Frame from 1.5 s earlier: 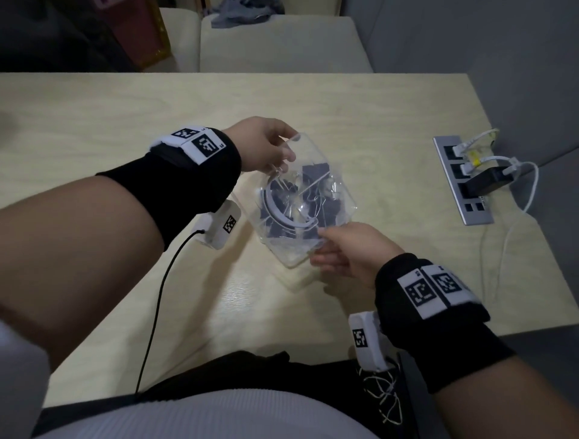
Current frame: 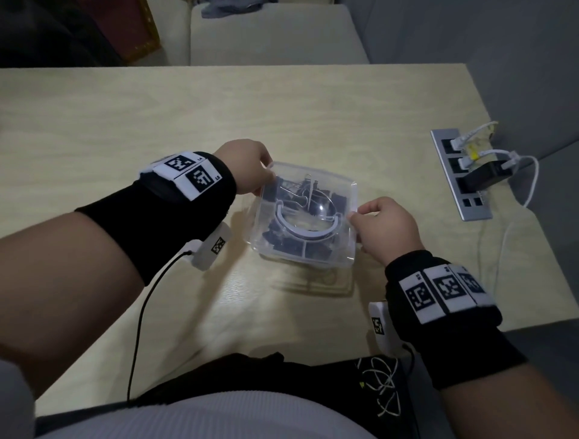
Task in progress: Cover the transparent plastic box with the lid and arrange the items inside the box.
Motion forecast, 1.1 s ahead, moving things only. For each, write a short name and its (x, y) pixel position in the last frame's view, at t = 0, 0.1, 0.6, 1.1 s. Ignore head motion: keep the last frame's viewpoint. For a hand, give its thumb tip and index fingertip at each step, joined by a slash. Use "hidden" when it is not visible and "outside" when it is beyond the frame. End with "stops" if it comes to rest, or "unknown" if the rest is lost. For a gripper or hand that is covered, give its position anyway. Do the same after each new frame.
left hand: (271, 172)/(270, 167) (269, 166)/(270, 161) (275, 177)/(272, 162) (266, 194)/(251, 216)

